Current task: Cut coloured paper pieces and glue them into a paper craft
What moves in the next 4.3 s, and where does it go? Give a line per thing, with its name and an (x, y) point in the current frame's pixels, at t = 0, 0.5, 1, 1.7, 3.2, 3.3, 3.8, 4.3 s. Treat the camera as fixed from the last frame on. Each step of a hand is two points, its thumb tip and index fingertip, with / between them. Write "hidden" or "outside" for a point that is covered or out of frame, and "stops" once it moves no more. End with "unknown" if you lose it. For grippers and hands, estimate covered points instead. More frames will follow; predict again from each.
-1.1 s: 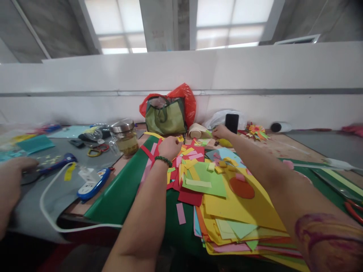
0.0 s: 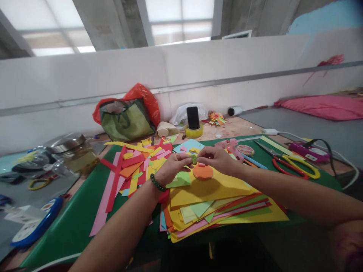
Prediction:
small green paper piece: (194, 158) (196, 161) (197, 160) (197, 160) (199, 187) stops
pink hot glue gun: (231, 147) (231, 147) (231, 147) (231, 147) (242, 167) (232, 175) (222, 178) (222, 177)
left hand: (197, 160)/(195, 163) (198, 162)/(196, 167) (202, 161)/(199, 161) (200, 159)/(195, 161) (194, 185)/(195, 186) stops
right hand: (194, 159)/(197, 161) (195, 160)/(199, 159) (196, 158)/(199, 159) (196, 159)/(200, 161) (237, 188)/(258, 190) (232, 191)/(254, 191) (219, 190)/(241, 188) (220, 190)/(242, 188)

